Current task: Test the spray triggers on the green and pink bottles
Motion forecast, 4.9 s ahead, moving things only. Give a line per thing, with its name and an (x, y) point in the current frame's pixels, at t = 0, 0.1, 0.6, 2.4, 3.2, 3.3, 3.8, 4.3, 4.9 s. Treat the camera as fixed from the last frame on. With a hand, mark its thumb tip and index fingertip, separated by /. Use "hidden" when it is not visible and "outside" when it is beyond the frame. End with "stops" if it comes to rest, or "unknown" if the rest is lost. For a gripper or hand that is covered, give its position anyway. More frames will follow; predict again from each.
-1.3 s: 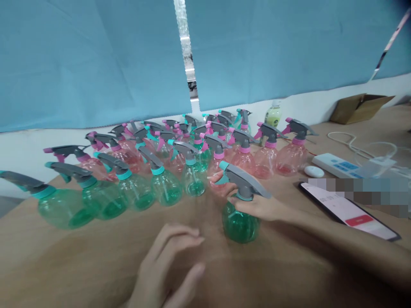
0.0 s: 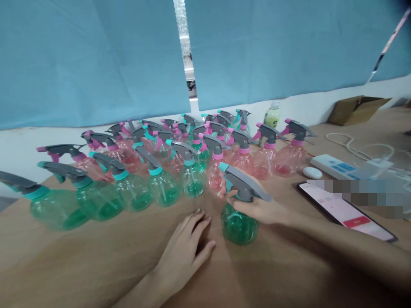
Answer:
right hand: (234, 203)/(226, 195) (234, 203)/(226, 197) (229, 202)/(216, 175) unknown

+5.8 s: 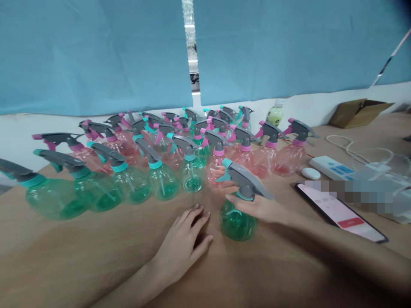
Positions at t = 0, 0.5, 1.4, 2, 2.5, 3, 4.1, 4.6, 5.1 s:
right hand: (228, 197)/(219, 171) (228, 197)/(218, 172) (228, 199)/(224, 201) (230, 199)/(226, 201) (231, 198)/(229, 194) (229, 198)/(217, 178) (229, 198)/(219, 194) (230, 199)/(217, 177) (231, 200)/(222, 181)

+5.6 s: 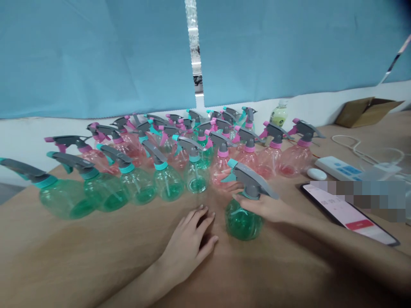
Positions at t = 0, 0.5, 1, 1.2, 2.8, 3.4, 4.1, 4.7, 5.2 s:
green spray bottle with grey and teal trigger: (244, 213) (230, 220) (168, 248) (126, 261) (19, 217) (18, 208) stops
green spray bottle with grey and teal trigger: (62, 195) (62, 195) (62, 195) (62, 195) hidden (145, 250) (239, 215) (241, 210) (240, 210)
left hand: (215, 238)/(215, 216) (212, 248)/(213, 221) (160, 290)/(149, 243) (120, 296)/(97, 250) outside (141, 285)/(128, 243) (233, 248)/(224, 209) (222, 245)/(217, 213) (223, 245)/(219, 214)
right hand: (235, 198)/(224, 176) (217, 208)/(208, 181) (122, 264)/(113, 219) outside/(36, 249) unknown

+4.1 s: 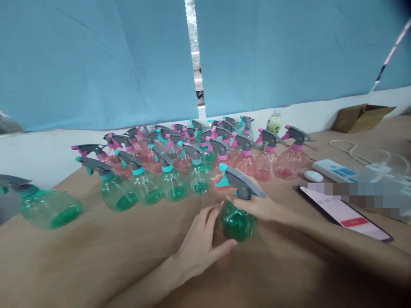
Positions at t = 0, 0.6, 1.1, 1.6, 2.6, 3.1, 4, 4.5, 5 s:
left hand: (233, 242)/(225, 207) (224, 242)/(218, 212) stops
right hand: (231, 199)/(219, 180) (235, 194)/(230, 186) (233, 194)/(222, 181) (230, 194)/(218, 170) (231, 194)/(220, 180) (231, 196)/(218, 179) (233, 195)/(227, 190) (232, 194)/(221, 184) unknown

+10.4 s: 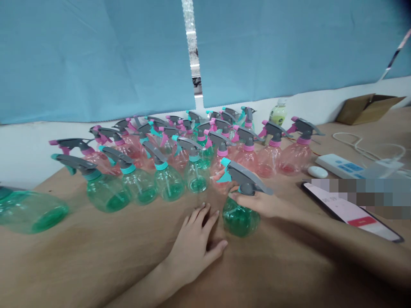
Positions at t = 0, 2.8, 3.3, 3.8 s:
right hand: (233, 196)/(225, 188) (230, 194)/(219, 179) (231, 195)/(218, 171) unknown

